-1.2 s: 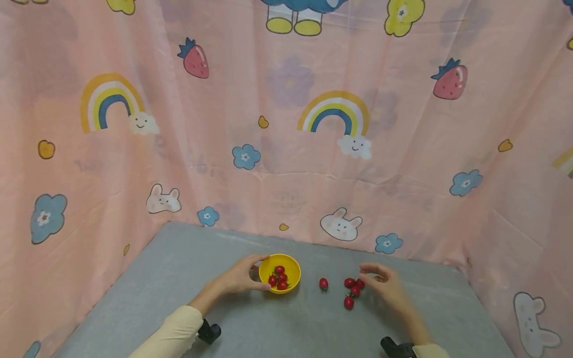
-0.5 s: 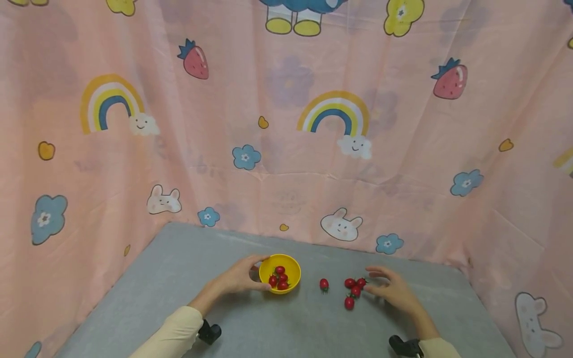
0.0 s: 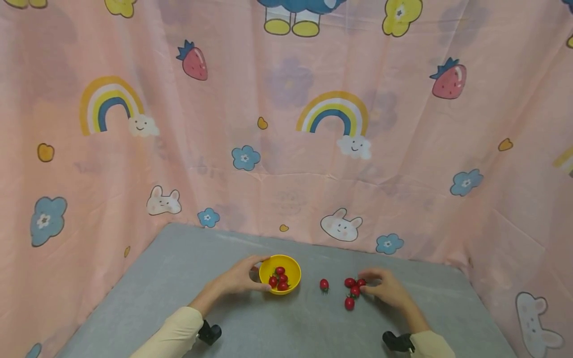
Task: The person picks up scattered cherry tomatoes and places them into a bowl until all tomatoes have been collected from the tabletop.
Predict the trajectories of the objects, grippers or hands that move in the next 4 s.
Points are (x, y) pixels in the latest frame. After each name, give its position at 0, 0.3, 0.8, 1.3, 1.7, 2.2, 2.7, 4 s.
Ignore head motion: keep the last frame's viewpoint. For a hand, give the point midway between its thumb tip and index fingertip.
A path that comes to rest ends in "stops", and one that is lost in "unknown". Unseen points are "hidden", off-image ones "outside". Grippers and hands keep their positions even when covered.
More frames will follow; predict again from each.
red cherry tomato: (362, 283) (362, 284) (364, 284) (369, 283) (370, 282) (362, 279) (348, 276) (301, 273)
right hand: (365, 281) (365, 283) (368, 282) (372, 281) (373, 278) (367, 275) (353, 273) (308, 271)

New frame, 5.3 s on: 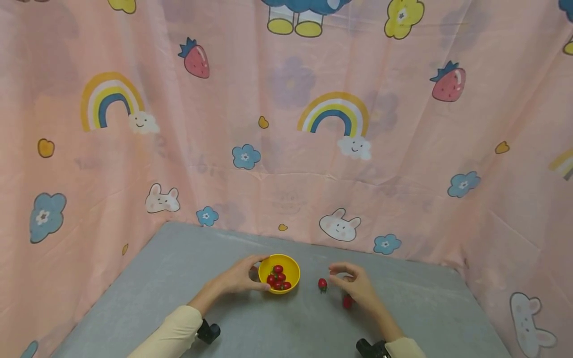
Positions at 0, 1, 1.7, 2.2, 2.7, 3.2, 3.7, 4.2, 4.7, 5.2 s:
right hand: (337, 272) (356, 296) (353, 300) (354, 297) (356, 301) (359, 305) (351, 306) (350, 303) (346, 305) (342, 306)

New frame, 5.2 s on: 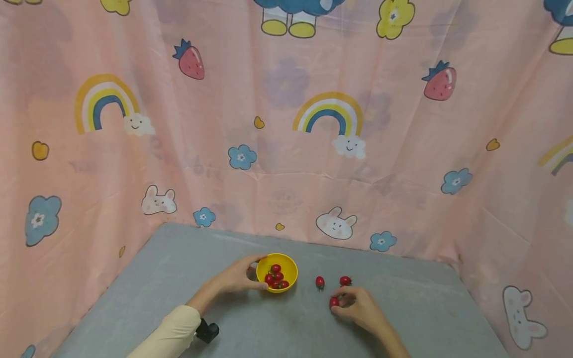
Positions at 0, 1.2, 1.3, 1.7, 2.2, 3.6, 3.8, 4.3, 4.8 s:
red cherry tomato: (334, 302) (313, 288) (309, 286) (296, 276) (287, 269) hidden hidden hidden hidden
right hand: (340, 303) (317, 286) (314, 284) (303, 273) (294, 267) (354, 278) (360, 284) (351, 289) (348, 290)

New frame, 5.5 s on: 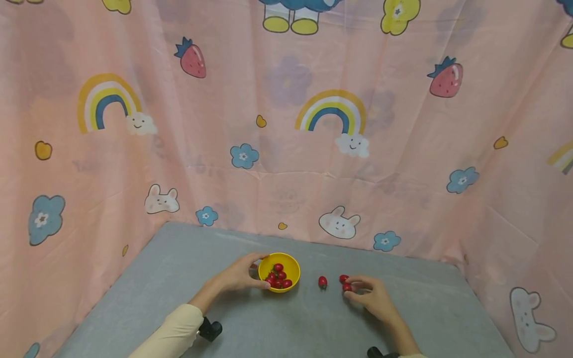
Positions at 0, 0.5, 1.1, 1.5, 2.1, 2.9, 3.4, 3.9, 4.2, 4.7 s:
red cherry tomato: (346, 287) (351, 283) (343, 274) (333, 271) (315, 266) (299, 264) (289, 276) stops
right hand: (352, 285) (357, 280) (348, 273) (338, 269) (322, 264) (306, 262) (306, 262) (338, 265) (351, 271) (351, 277)

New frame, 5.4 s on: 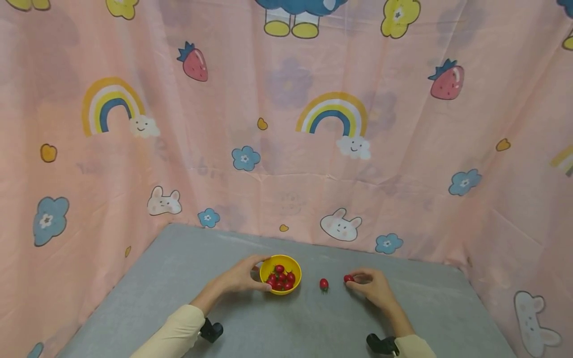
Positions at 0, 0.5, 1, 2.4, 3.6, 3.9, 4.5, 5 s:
red cherry tomato: (348, 278) (340, 274) (326, 268) (292, 268) hidden hidden hidden hidden
right hand: (354, 278) (347, 274) (332, 267) (301, 264) (328, 280) (328, 282) (330, 279) (329, 274)

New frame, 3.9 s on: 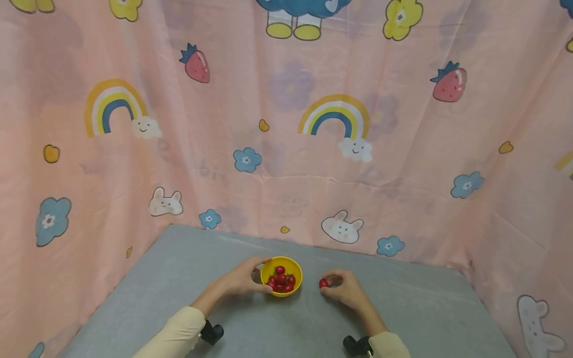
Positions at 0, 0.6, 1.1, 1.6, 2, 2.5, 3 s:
red cherry tomato: (323, 283) (324, 281) (325, 277) (315, 273) (308, 267) (298, 270) (292, 273)
right hand: (329, 284) (331, 281) (330, 276) (321, 270) (314, 266) (304, 268) (300, 271)

